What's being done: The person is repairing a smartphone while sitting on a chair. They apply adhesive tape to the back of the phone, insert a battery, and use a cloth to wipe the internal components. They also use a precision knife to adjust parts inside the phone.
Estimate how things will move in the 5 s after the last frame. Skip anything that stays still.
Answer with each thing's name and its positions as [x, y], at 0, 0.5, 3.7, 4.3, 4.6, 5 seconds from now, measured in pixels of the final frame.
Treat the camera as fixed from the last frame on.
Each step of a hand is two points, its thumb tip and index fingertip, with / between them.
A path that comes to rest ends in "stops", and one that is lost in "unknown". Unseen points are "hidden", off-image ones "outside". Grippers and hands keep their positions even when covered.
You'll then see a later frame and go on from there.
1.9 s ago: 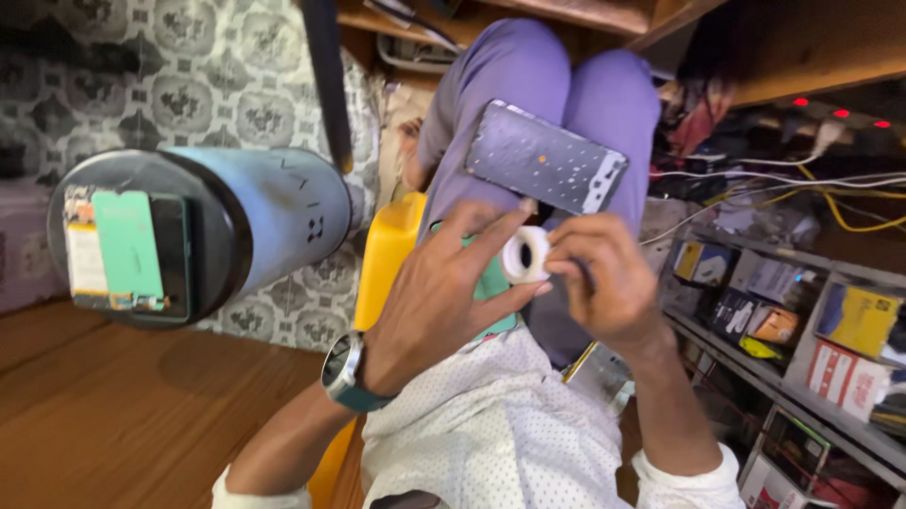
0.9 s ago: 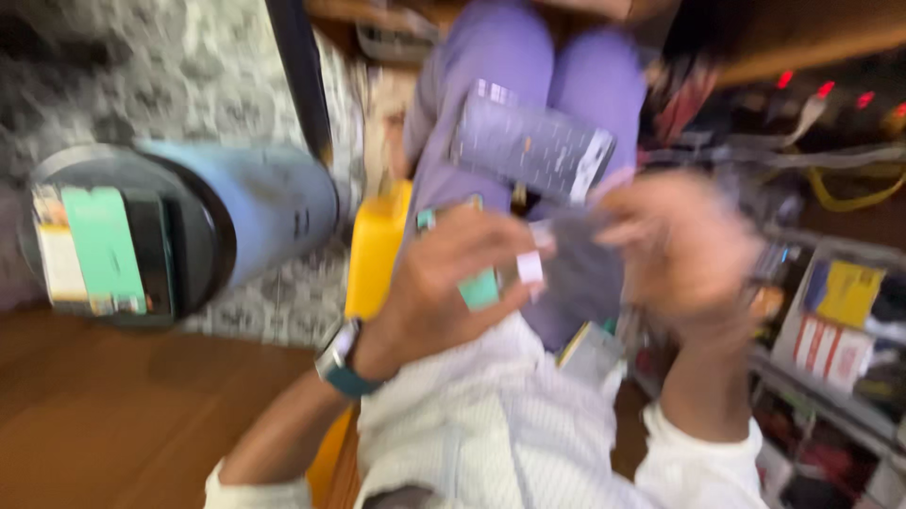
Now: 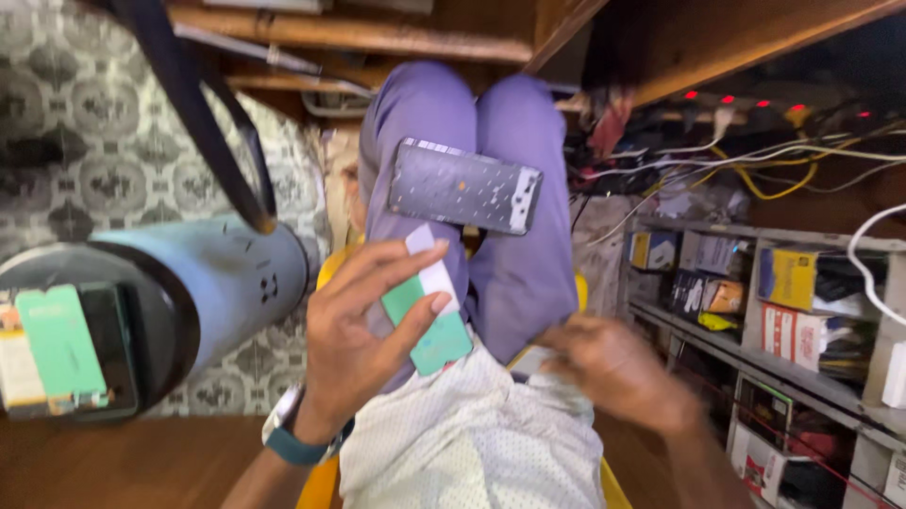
white tape roll: [436, 283] [455, 293] [428, 287] [429, 293] [455, 325] [478, 351]
blue-handled scissors: hidden hidden hidden [537, 310] [563, 320] [560, 333]
silver phone battery: [532, 362] [549, 397] [539, 388] stops
left hand: [443, 298]/[433, 245] [463, 312]/[457, 259] [436, 309]/[426, 255] [446, 318]/[434, 265] [464, 349]/[466, 295] [485, 377]/[500, 324]
right hand: [551, 365]/[539, 341] [542, 427]/[524, 405] [696, 173]/[719, 133] [558, 320]/[548, 287] [573, 337]/[558, 288] [585, 362]/[554, 303]

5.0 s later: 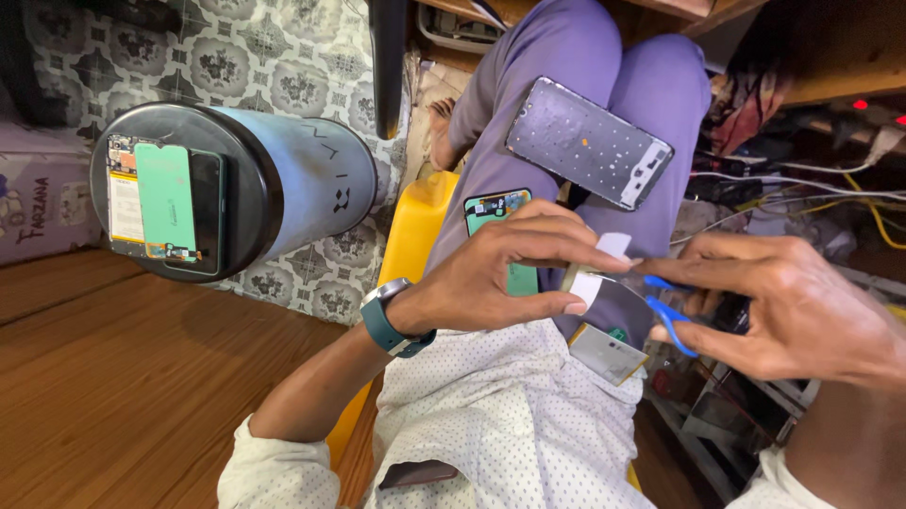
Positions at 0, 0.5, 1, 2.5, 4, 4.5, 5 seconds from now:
white tape roll: [583, 287] [581, 282] [516, 373] hidden [573, 330] stops
small strip of white tape: [612, 247] [602, 201] [555, 346] [637, 236] [510, 202] [510, 203] [504, 207]
blue-handled scissors: [655, 303] [677, 291] [610, 300] [589, 288] stops
left hand: [581, 315]/[618, 266] [576, 303]/[602, 186] [511, 388]/[566, 253] [583, 351]/[602, 326] [494, 202]/[488, 194] [490, 206]/[485, 199] [486, 205]/[485, 202]
right hand: [673, 338]/[656, 273] [691, 317]/[668, 263] [624, 330]/[626, 312] [659, 246]/[654, 245] [534, 199]/[533, 191] [528, 218]/[527, 193] [529, 207]/[525, 197]

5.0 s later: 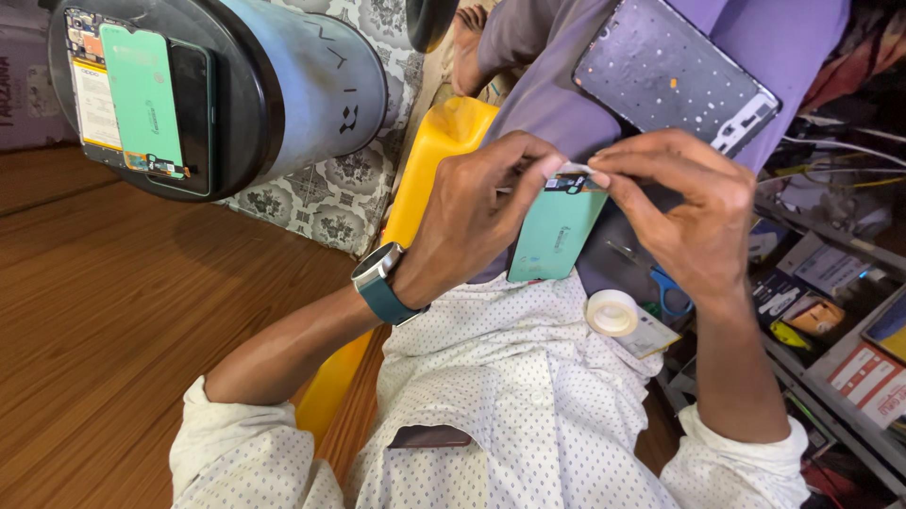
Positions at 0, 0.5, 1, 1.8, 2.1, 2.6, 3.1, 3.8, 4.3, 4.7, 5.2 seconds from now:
small strip of white tape: [573, 168] [568, 186] [570, 188] [561, 180] [573, 183] [551, 151] [548, 148] [557, 152] [572, 136] [654, 191] [828, 222]
blue-handled scissors: [655, 277] [655, 277] [655, 277] [655, 277] [655, 277] [655, 277] [714, 303] hidden hidden hidden hidden
green-backed phone display: [556, 226] [556, 232] [556, 233] [556, 227] [557, 228] [550, 206] [546, 205] [548, 214] [580, 222] [724, 285] outside
left hand: [554, 165]/[551, 160] [578, 189]/[552, 173] [562, 192]/[556, 169] [548, 170]/[554, 168] [561, 190]/[562, 166] [537, 167]/[535, 132] [540, 169]/[538, 130] [549, 190]/[540, 123] [561, 191]/[568, 123] [664, 234]/[669, 182] [650, 86]/[606, 32]
right hand: [602, 171]/[602, 159] [596, 191]/[591, 181] [594, 182]/[615, 128] [584, 178]/[604, 132] [589, 182]/[606, 139] [685, 236]/[695, 218] [663, 312]/[703, 283] unknown

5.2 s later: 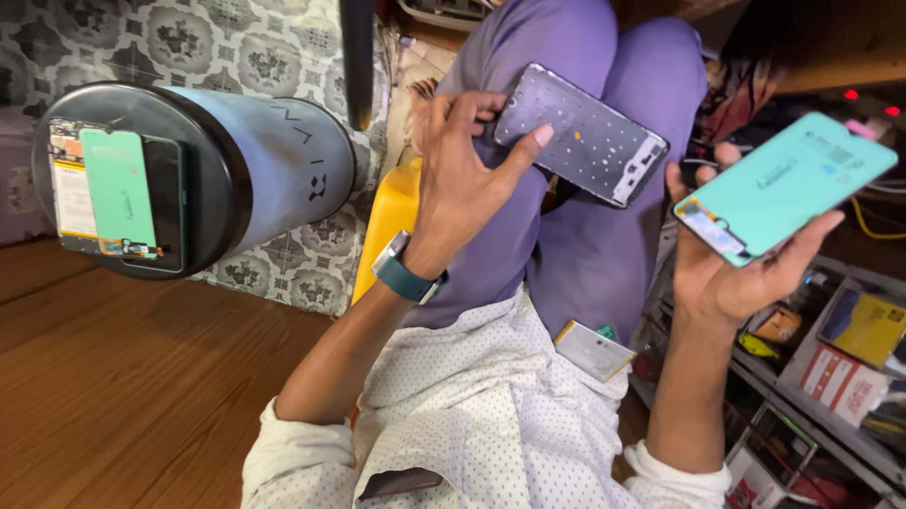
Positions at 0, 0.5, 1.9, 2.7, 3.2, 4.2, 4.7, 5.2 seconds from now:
small strip of white tape: [718, 236] [756, 296] hidden [773, 361] hidden hidden hidden hidden
black speckled phone frame: [582, 136] [602, 138] [566, 166] [606, 257] [583, 202] [568, 177] [571, 176] [589, 176]
green-backed phone display: [783, 188] [822, 230] [773, 257] [850, 323] [783, 221] [651, 179] [665, 175] [638, 175]
left hand: [540, 138]/[498, 99] [563, 143]/[520, 67] [500, 149]/[584, 113] [535, 209]/[611, 119] [532, 173]/[576, 97] [512, 174]/[540, 108] [532, 194]/[535, 111] [562, 211]/[557, 120]
right hand: [850, 222]/[791, 152] [897, 284]/[833, 192] [735, 281]/[819, 218] outside/[893, 239] [700, 283]/[842, 198] [585, 249]/[678, 186] [587, 239]/[687, 184] [583, 237]/[665, 174]

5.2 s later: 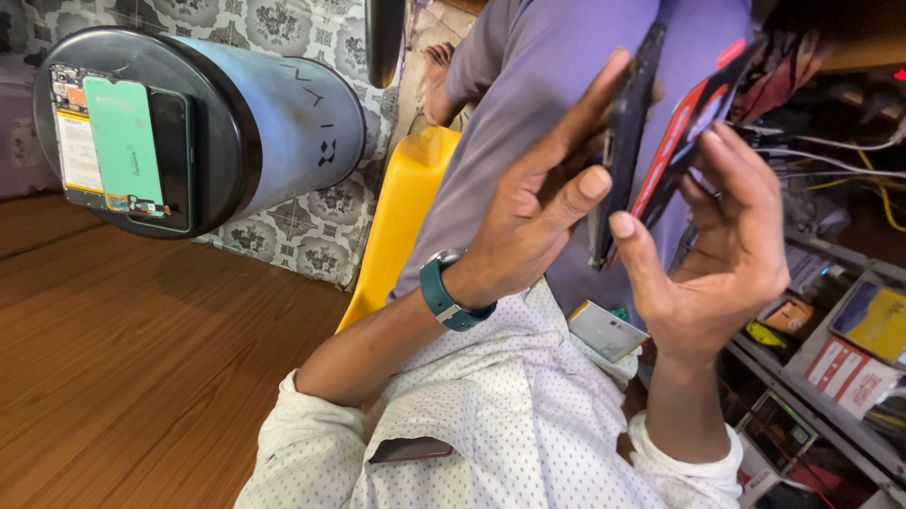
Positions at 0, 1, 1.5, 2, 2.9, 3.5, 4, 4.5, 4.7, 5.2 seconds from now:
black speckled phone frame: [624, 147] [650, 244] [628, 217] [641, 212] [592, 123] [628, 98] [614, 92] [598, 86] stops
green-backed phone display: [685, 146] [661, 241] [645, 214] hidden hidden hidden hidden hidden hidden hidden
left hand: [603, 180]/[603, 83] [618, 220]/[685, 188] [600, 213]/[661, 172] [589, 173]/[639, 126] [497, 157]/[538, 52] [556, 102]/[605, 31] [529, 103]/[592, 25] [511, 104]/[582, 17] [523, 92]/[578, 13] [523, 89]/[566, 24]
right hand: [621, 208]/[713, 146] [686, 239]/[657, 177] [670, 218]/[627, 147] unknown

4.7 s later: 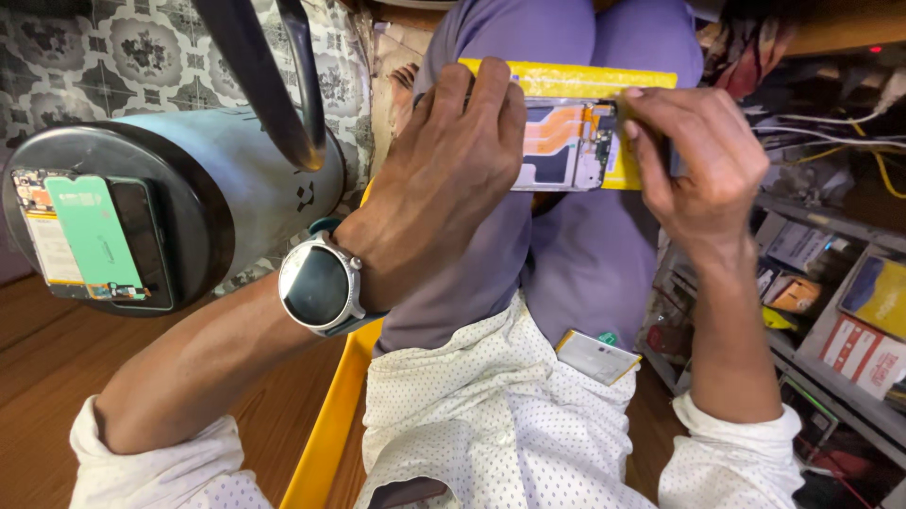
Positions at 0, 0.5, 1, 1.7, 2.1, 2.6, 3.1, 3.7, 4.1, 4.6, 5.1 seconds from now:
black speckled phone frame: [531, 144] [530, 147] [536, 146] [549, 154] [543, 160] [542, 155] [535, 155] [543, 243] [613, 315] [680, 313] [651, 302]
green-backed phone display: hidden hidden hidden hidden hidden hidden hidden [565, 237] [625, 320] [686, 323] [650, 313]
yellow padded packet: [571, 119] [571, 119] [571, 119] [571, 119] [571, 119] [571, 119] [575, 110] [606, 185] stops
left hand: [459, 159]/[497, 78] [458, 158]/[487, 91] [473, 149]/[485, 103] [516, 139]/[498, 116] [451, 171]/[503, 100] [464, 167]/[510, 98] [470, 201]/[499, 107] [482, 351]/[559, 248] [520, 387]/[613, 302] [627, 362]/[662, 255] [647, 281]/[655, 246]
right hand: [633, 116]/[638, 105] [620, 123]/[608, 113] [623, 125]/[607, 115] [623, 150]/[597, 123] [688, 124]/[707, 73] [621, 127]/[626, 113] [664, 126]/[660, 79] [683, 202]/[726, 149] [714, 277]/[692, 247] [732, 284]/[742, 260] [735, 256]/[734, 229]

